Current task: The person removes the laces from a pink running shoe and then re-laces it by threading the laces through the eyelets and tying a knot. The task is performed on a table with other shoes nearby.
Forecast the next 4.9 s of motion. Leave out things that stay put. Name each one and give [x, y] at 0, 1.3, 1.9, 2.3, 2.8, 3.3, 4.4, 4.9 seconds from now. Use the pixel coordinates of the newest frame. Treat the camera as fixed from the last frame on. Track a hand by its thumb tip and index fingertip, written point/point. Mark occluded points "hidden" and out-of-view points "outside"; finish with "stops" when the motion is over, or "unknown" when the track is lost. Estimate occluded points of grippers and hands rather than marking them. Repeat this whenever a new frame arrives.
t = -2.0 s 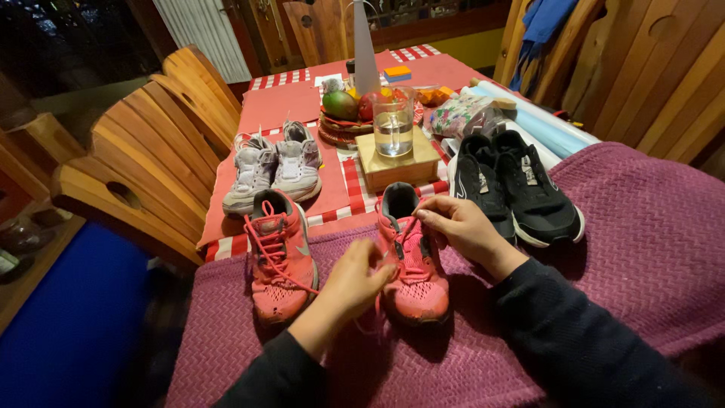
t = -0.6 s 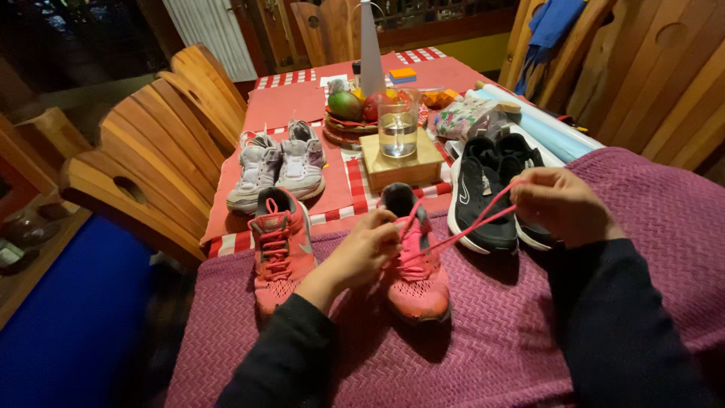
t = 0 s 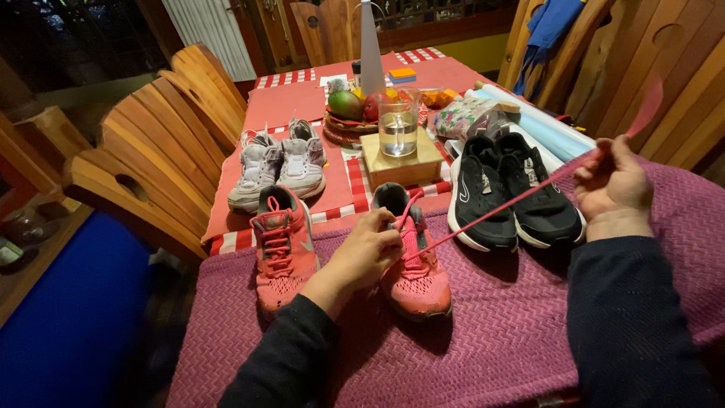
pink shoelace: [515, 199] [441, 278] [439, 281] [441, 280] [437, 278] [435, 278] [427, 272] [422, 268]
left hand: [400, 253]/[399, 244] [413, 265]/[417, 256] [415, 267]/[416, 258] [416, 267]/[416, 257] [418, 266]/[417, 259] [417, 261]/[418, 249] [412, 258]/[412, 257] [397, 248]/[408, 231]
right hand: [629, 135]/[608, 143] [432, 257]/[430, 251] [431, 259]/[429, 251] [429, 260]/[432, 254] [426, 264]/[431, 259] [420, 248]/[414, 234] [438, 258]/[429, 261] [436, 269]/[431, 263]

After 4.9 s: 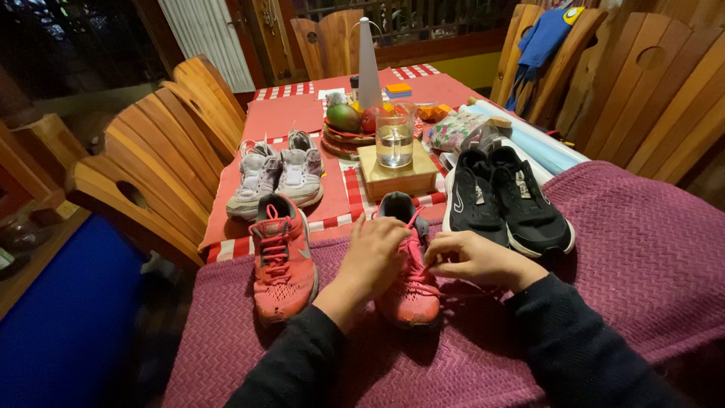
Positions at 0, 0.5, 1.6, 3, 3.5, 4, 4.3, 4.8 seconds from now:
pink shoelace: [421, 272] [426, 275] [330, 240] [332, 243] [351, 240] [356, 231] [357, 232] [358, 236]
left hand: [397, 253]/[408, 236] [416, 263]/[417, 262] [190, 206]/[186, 211] [404, 257]/[404, 252] [448, 342]/[465, 307] [450, 344]/[469, 319] [451, 348]/[471, 323] [449, 351]/[474, 329]
right hand: [435, 273]/[430, 267] [430, 268]/[427, 266] [436, 267]/[437, 269] [417, 269]/[423, 259] [413, 256]/[413, 250] [407, 239]/[409, 233] [414, 237]/[401, 227] [405, 232]/[405, 228]

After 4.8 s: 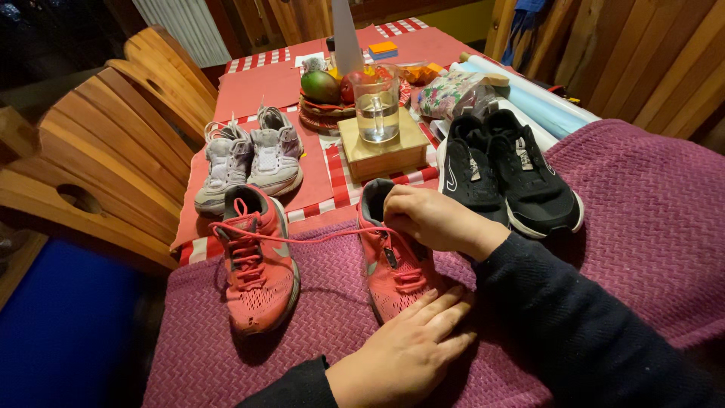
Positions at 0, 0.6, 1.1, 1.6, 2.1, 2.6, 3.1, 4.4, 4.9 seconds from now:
pink shoelace: [338, 235] [337, 233] [335, 242] [335, 240] [338, 243] [376, 230] [377, 233] [383, 240] [383, 243]
left hand: [447, 362]/[474, 334] [449, 361]/[473, 335] [452, 360]/[473, 337] [450, 354]/[471, 333] [403, 271]/[406, 256] [366, 228]/[360, 218] [360, 227]/[360, 224] [353, 226]/[360, 222] [358, 225]/[350, 234]
right hand: [392, 225]/[391, 220] [389, 221]/[387, 215] [402, 276]/[402, 264] [399, 284]/[407, 277] [410, 220]/[403, 220] [415, 234]/[416, 228] [405, 228]/[396, 211] [403, 209]/[398, 210] [400, 214]/[394, 212]

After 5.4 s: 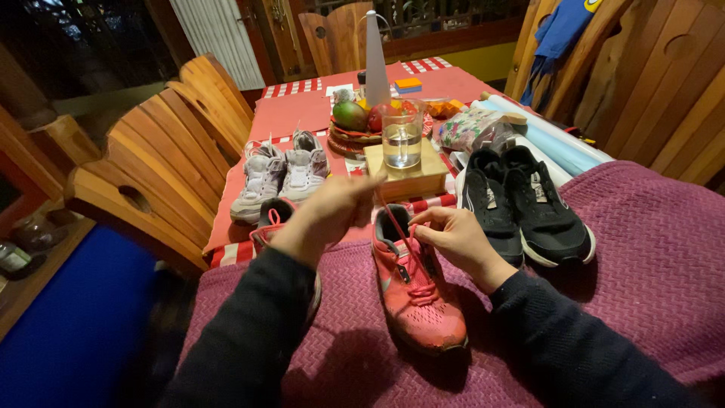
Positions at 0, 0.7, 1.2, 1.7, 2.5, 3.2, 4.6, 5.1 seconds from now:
pink shoelace: [402, 235] [414, 216] [415, 235] [415, 240] [413, 233] [410, 222] [414, 228] [419, 241]
left hand: [382, 172]/[367, 196] [399, 130]/[407, 138] [386, 220]/[379, 222] [410, 245]/[407, 233] [411, 229]/[402, 217] [404, 232]/[404, 203] [416, 217]/[422, 177] [417, 231]/[406, 217]
right hand: [417, 230]/[411, 227] [419, 223]/[413, 217] [420, 223]/[412, 218] [419, 226]/[412, 217] [416, 239]/[406, 206] [418, 224]/[416, 199] [433, 233]/[421, 225] [433, 253]/[437, 262]

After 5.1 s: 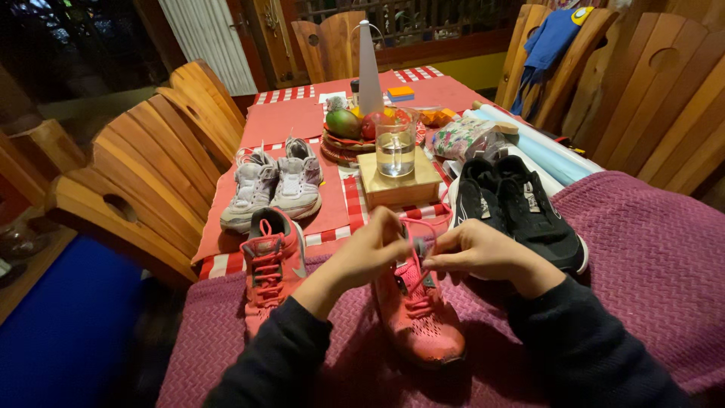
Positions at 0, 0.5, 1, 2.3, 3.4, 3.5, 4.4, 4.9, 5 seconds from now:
pink shoelace: [415, 252] [421, 260] [423, 261] [462, 238] [407, 307] [399, 304] [355, 386] [413, 293] [414, 295]
left hand: [412, 242]/[401, 227] [430, 334]/[407, 280] [427, 338]/[402, 289] [458, 255]/[456, 258] [383, 275]/[393, 269] [385, 279]/[395, 273] [334, 243]/[343, 243] [405, 286]/[403, 286] [408, 285]/[405, 284]
right hand: [429, 264]/[432, 273] [428, 252]/[424, 259] [430, 244]/[424, 252] [484, 186]/[474, 197] [414, 253]/[408, 261] [400, 274]/[395, 279] [367, 363]/[364, 359] [424, 286]/[438, 278] [423, 294]/[439, 280]

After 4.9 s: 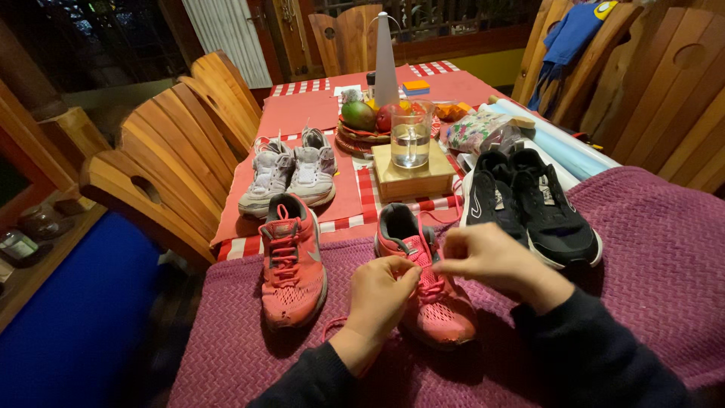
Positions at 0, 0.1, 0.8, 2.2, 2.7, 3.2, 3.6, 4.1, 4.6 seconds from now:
pink shoelace: [425, 275] [426, 277] [431, 267] [443, 243] [470, 235] [440, 249] [470, 229] [458, 237] [442, 263]
left hand: [417, 268]/[415, 268] [420, 266]/[417, 267] [427, 266]/[423, 268] [411, 263]/[408, 266] [398, 264]/[398, 266] [396, 276]/[404, 270] [399, 278]/[406, 271] [403, 280]/[408, 270] [411, 285]/[412, 278]
right hand: [436, 269]/[449, 261] [435, 276]/[450, 264] [448, 267]/[444, 269] [467, 213]/[463, 216] [536, 160]/[536, 162] [435, 260]/[442, 262] [527, 173]/[526, 181] [471, 217]/[467, 201] [445, 270]/[452, 263]

